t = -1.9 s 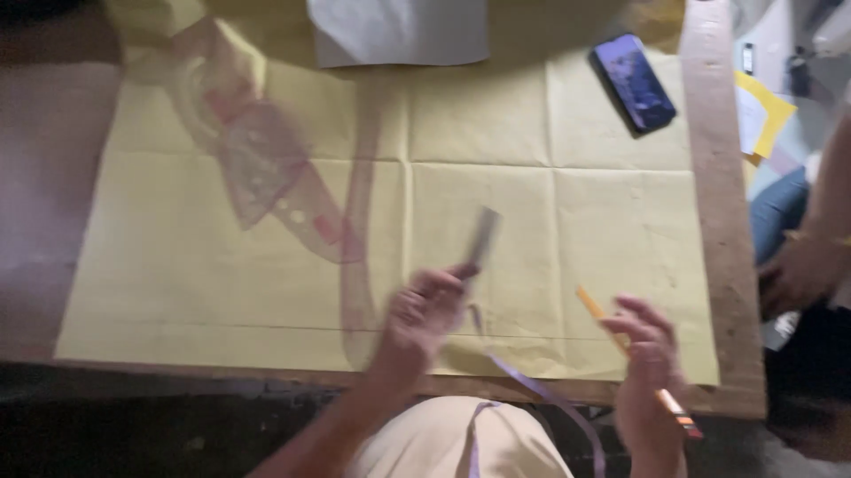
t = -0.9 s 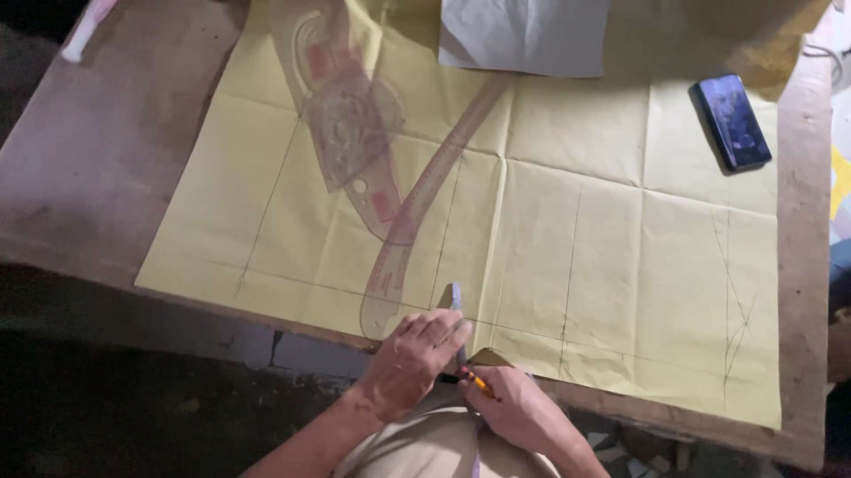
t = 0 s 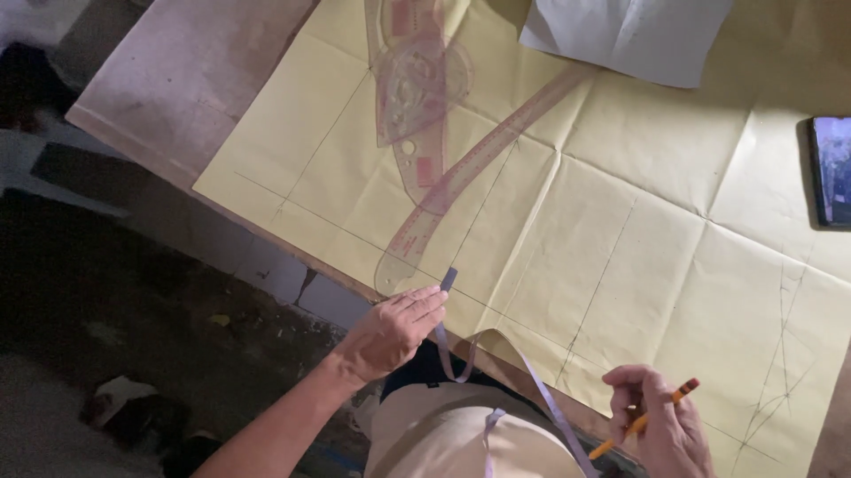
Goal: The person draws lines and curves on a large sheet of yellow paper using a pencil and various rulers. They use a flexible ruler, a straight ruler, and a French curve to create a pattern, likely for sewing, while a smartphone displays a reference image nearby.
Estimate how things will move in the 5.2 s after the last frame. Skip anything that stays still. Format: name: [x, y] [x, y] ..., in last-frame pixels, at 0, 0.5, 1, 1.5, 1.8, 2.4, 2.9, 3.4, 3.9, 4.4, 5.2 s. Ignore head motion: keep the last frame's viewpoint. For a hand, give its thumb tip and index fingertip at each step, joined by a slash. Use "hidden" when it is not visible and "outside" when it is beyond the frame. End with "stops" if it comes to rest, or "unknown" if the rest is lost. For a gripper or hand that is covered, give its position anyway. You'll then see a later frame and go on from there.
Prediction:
yellow pencil: [644, 420] [651, 407] [648, 397] [592, 328] [526, 301] [497, 299] [602, 348] [579, 332] [558, 369] [651, 318] [553, 333]
purple measuring tape: [443, 352] [437, 348] [436, 349] [435, 347] [433, 347] [435, 347] [464, 298] [485, 292] [452, 333] hidden hidden
long pink curved ruler: [468, 167] [468, 167] [468, 167] [468, 167] [468, 167] [468, 167] [479, 152] [491, 159] [493, 157] [655, 156] [433, 278]
left hand: [422, 319]/[444, 308] [418, 317]/[439, 305] [422, 321]/[437, 308] [419, 320]/[437, 306] [420, 323]/[438, 302] [418, 325]/[436, 308] [410, 234]/[405, 219] [426, 248]/[393, 210] [406, 252]/[400, 241] [519, 473]/[538, 358] [394, 265]/[329, 222]
right hand: [654, 370]/[607, 384] [671, 359]/[622, 374] [692, 361]/[629, 365] [585, 317]/[569, 308] [504, 288]/[498, 289] [474, 287]/[473, 296] [578, 320]/[572, 309] [557, 310]/[542, 303] [529, 344]/[511, 320] [612, 313]/[623, 268] [529, 342]/[529, 312]

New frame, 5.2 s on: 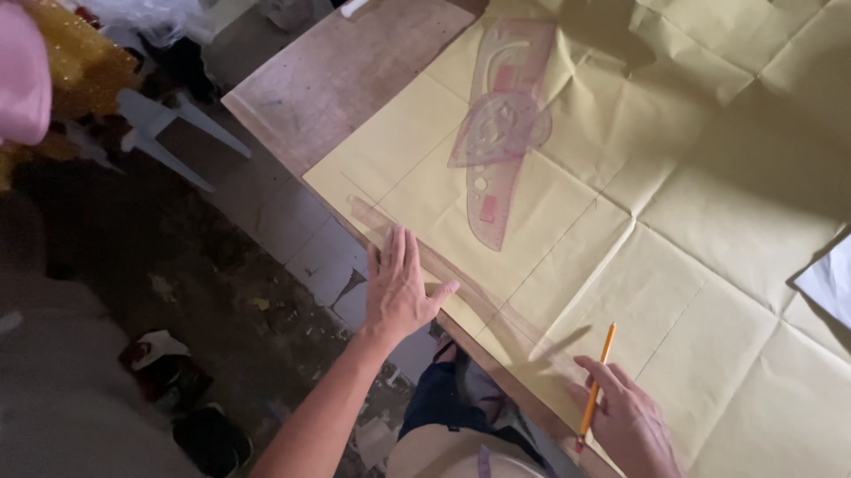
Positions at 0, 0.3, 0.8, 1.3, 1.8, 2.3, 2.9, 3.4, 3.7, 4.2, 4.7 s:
yellow pencil: [596, 388] [590, 392] [593, 394] [593, 391] [594, 395] [486, 254] [568, 309] [770, 472] outside [649, 459] [663, 467]
long pink curved ruler: [485, 305] [480, 302] [487, 305] [487, 303] [491, 307] [486, 304] [507, 316] [525, 360] [638, 298] [477, 270] [508, 319]
left hand: [456, 283]/[408, 230] [457, 280]/[406, 229] [464, 285]/[401, 230] [464, 283]/[397, 230] [466, 284]/[397, 230] [467, 288]/[402, 235] [473, 282]/[407, 235] [473, 335]/[463, 305] [513, 284]/[518, 250] [559, 362]/[509, 314] [542, 354]/[489, 293]
right hand: [569, 390]/[574, 362] [566, 407]/[575, 365] [571, 397]/[575, 362] [571, 396]/[575, 360] [575, 399]/[579, 363] [460, 245]/[454, 247] [534, 313]/[542, 320] [746, 441]/[729, 422] outside [608, 462]/[625, 429] [639, 474]/[646, 431]

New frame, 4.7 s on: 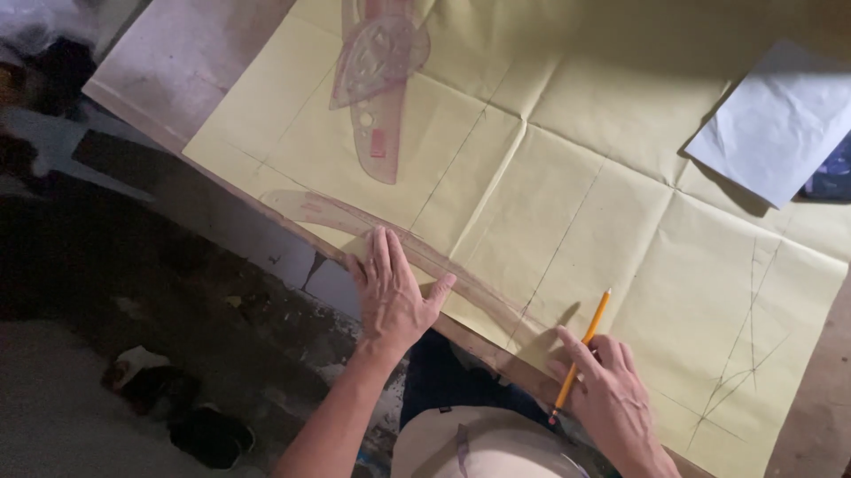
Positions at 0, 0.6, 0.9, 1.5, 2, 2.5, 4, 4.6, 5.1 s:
yellow pencil: [580, 357] [626, 390] [625, 390] [631, 390] [633, 392] [635, 395] [652, 364] [638, 362] [603, 340]
long pink curved ruler: [419, 252] [427, 264] [424, 263] [439, 268] [444, 270] [441, 269] [433, 269] [436, 270] [445, 272]
left hand: [452, 278]/[387, 229] [457, 281]/[389, 230] [460, 280]/[389, 232] [461, 280]/[392, 230] [471, 284]/[391, 231] [472, 285]/[391, 232] [469, 290]/[396, 232] [551, 421]/[550, 338] [561, 429]/[556, 347]
right hand: [561, 369]/[562, 328] [595, 392]/[603, 366] [596, 389]/[600, 368] [601, 392]/[607, 367] [603, 391]/[610, 367] [604, 391]/[613, 368] [653, 351]/[638, 336] [633, 345]/[620, 336] [582, 331]/[580, 345]

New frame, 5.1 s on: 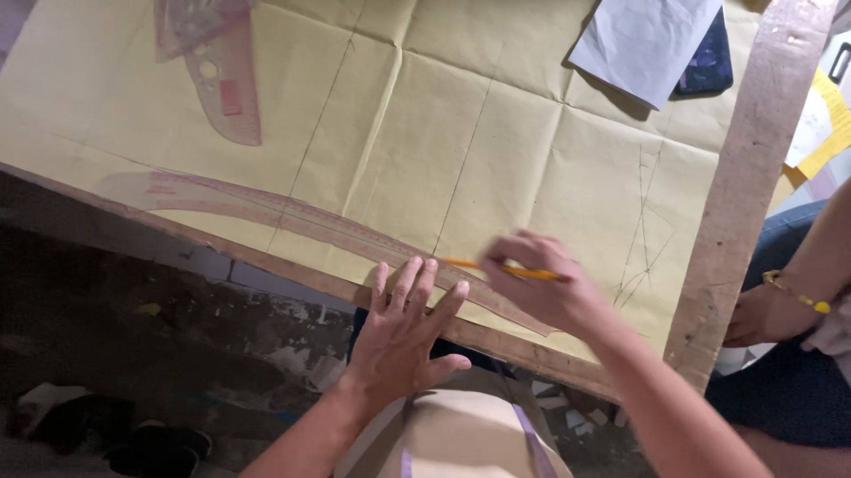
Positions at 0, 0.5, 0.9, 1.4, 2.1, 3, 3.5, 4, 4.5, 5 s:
yellow pencil: [508, 270] [648, 349] [538, 354] [706, 319] [622, 302] [352, 216] [438, 368] [461, 343] [473, 329] [437, 334]
purple measuring tape: hidden hidden hidden hidden hidden hidden hidden [406, 336] [445, 263] [435, 249]
long pink curved ruler: [339, 231] [350, 243] [329, 252] [534, 227] [568, 122] [554, 109] stops
left hand: [475, 367]/[462, 287] [465, 370]/[464, 292] [472, 371]/[465, 297] [169, 49]/[130, 1] [260, 153]/[269, 90] [304, 390]/[350, 385] [238, 308]/[249, 321] [358, 305]/[319, 291] [419, 170]/[415, 135] [424, 203]/[459, 197]
right hand: [487, 265]/[488, 279] [617, 317]/[611, 305] [505, 365]/[523, 333] [641, 344]/[650, 330] [624, 272]/[616, 273] [312, 205]/[312, 216] [448, 361]/[433, 350] [490, 419]/[490, 372] [450, 341]/[447, 351] [423, 336]/[420, 342]

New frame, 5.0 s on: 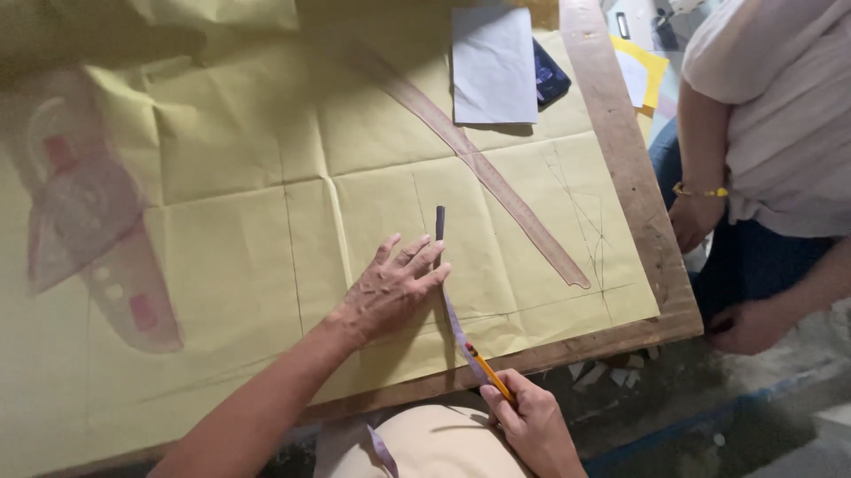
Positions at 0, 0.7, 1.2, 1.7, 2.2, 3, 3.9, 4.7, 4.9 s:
yellow pencil: [495, 380] [464, 397] [476, 402] [480, 410] [482, 402] [483, 402] [485, 413] [574, 347] [490, 262]
purple measuring tape: [452, 312] [433, 297] [435, 301] [433, 298] [439, 305] [438, 309] [439, 318] [436, 303] [436, 306]
left hand: [423, 282]/[447, 261] [441, 307]/[424, 240] [435, 295]/[424, 239] [427, 286]/[422, 236] [433, 290]/[430, 245] [433, 289]/[429, 249] [440, 301]/[429, 254] stops
right hand: [486, 388]/[485, 395] [457, 405]/[455, 417] [463, 407]/[453, 413] [471, 413]/[462, 417] [470, 406]/[455, 427] [465, 413]/[456, 439] [469, 424]/[459, 445] [549, 308]/[502, 317] [448, 233]/[449, 229]

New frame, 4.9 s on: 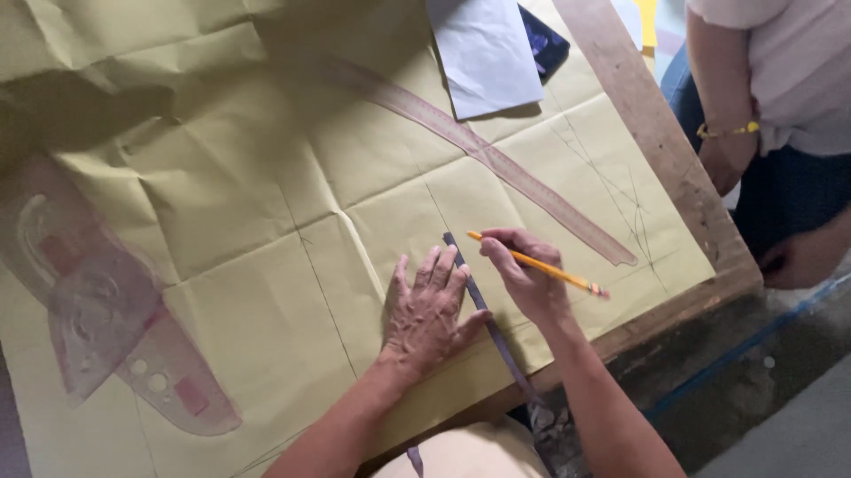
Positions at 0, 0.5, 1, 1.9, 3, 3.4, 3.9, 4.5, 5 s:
yellow pencil: [537, 264] [508, 246] [535, 373] [548, 377] [558, 366] [545, 368] [533, 374] [531, 368] [520, 365]
purple measuring tape: [488, 319] [488, 317] [477, 298] [486, 309] [492, 272] [476, 275] [467, 275] [463, 275] [453, 274]
large pink French curve: [109, 308] [109, 308] [109, 308] [109, 308] [109, 308] [109, 308] [109, 308] [109, 308] [39, 316]
small clear pink curve template: [100, 313] [100, 313] [100, 313] [100, 313] [100, 313] [100, 313] [100, 313] [100, 313] [30, 330]
left hand: [488, 312]/[466, 269] [487, 316]/[465, 268] [485, 312]/[463, 269] [489, 306]/[466, 266] [497, 327]/[488, 268] [487, 319]/[472, 271] [474, 312]/[459, 269] [351, 300]/[324, 251] [204, 324]/[165, 275]
right hand: [486, 243]/[484, 238] [461, 231]/[459, 235] [501, 358]/[517, 338] [526, 351]/[528, 345] [516, 327]/[508, 314] [513, 332]/[504, 316] [504, 336]/[497, 320] [504, 340]/[499, 324] [496, 336]/[491, 319]

